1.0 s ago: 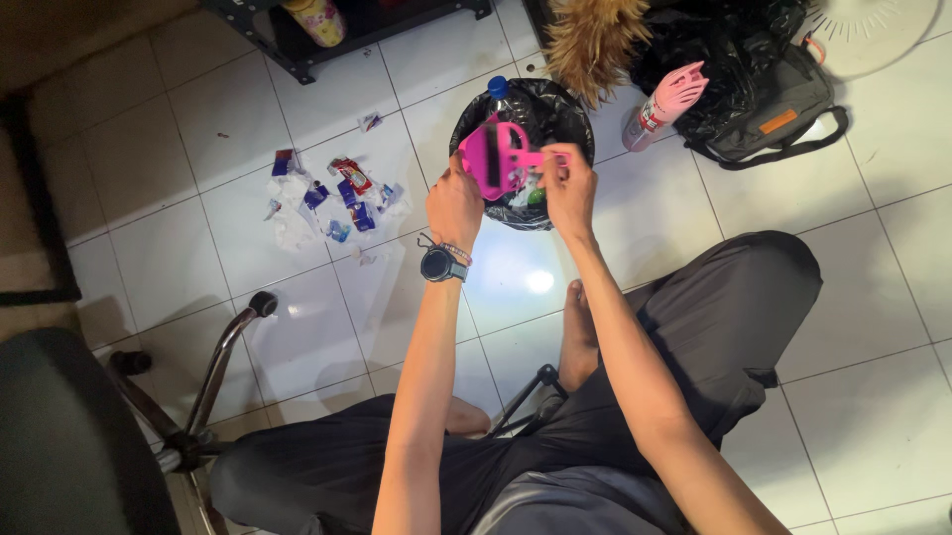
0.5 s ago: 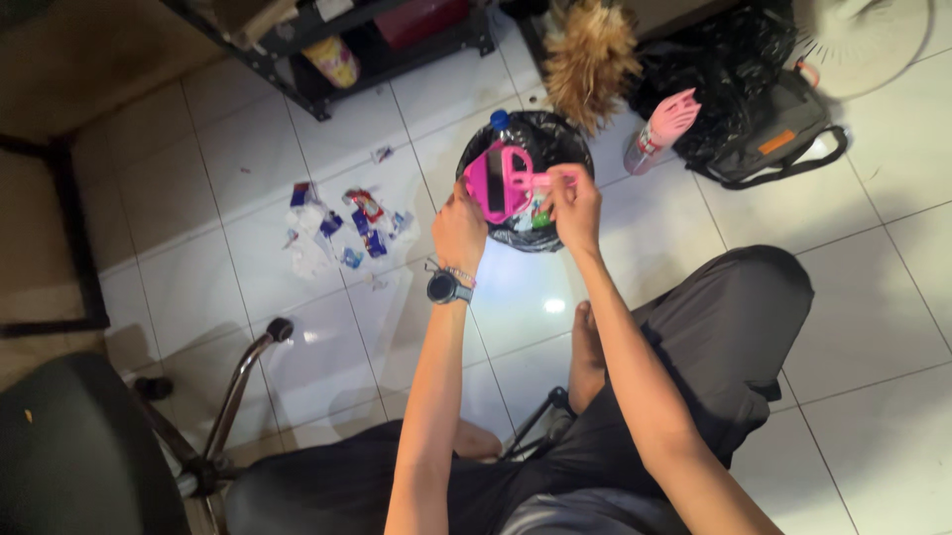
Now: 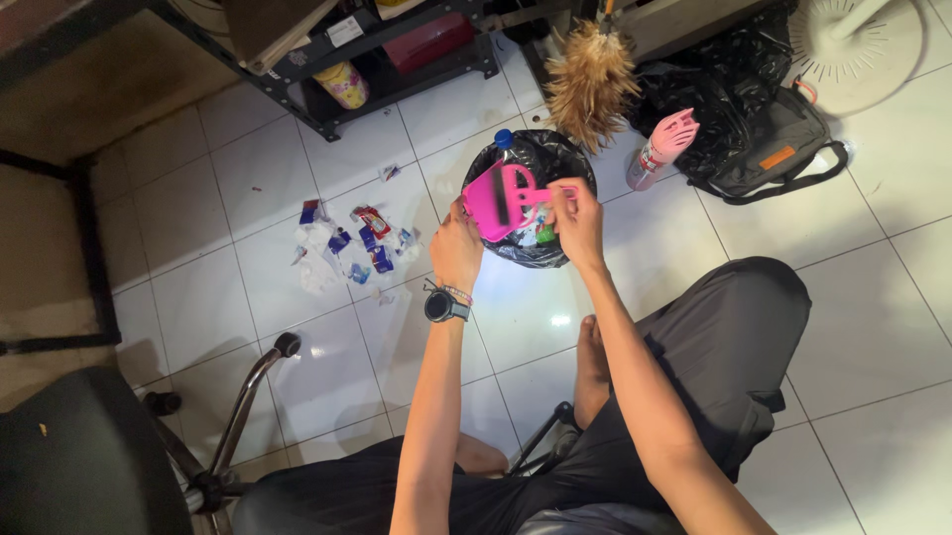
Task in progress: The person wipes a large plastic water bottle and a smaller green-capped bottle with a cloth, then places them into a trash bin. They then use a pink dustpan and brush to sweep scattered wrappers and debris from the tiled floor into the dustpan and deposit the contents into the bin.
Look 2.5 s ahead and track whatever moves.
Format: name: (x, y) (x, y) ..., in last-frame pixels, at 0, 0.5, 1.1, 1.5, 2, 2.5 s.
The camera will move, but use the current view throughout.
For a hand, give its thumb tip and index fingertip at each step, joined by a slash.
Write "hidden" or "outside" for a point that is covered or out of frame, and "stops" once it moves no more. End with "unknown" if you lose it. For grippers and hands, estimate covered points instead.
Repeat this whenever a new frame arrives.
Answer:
pink dustpan: (486, 202) (495, 207) (494, 205) (489, 215) (370, 272) (384, 322)
pink hand brush: (521, 196) (533, 194) (545, 188) (553, 195) (422, 246) (411, 220)
left hand: (471, 220)/(461, 198) (470, 224)/(463, 198) (468, 226)/(471, 210) (453, 229)/(456, 217) (367, 306)/(363, 305) (383, 346)/(374, 347)
right hand: (553, 192)/(552, 190) (549, 192)/(550, 188) (576, 173)/(576, 176) (581, 172)/(583, 175) (436, 225)/(437, 223) (417, 212)/(417, 208)

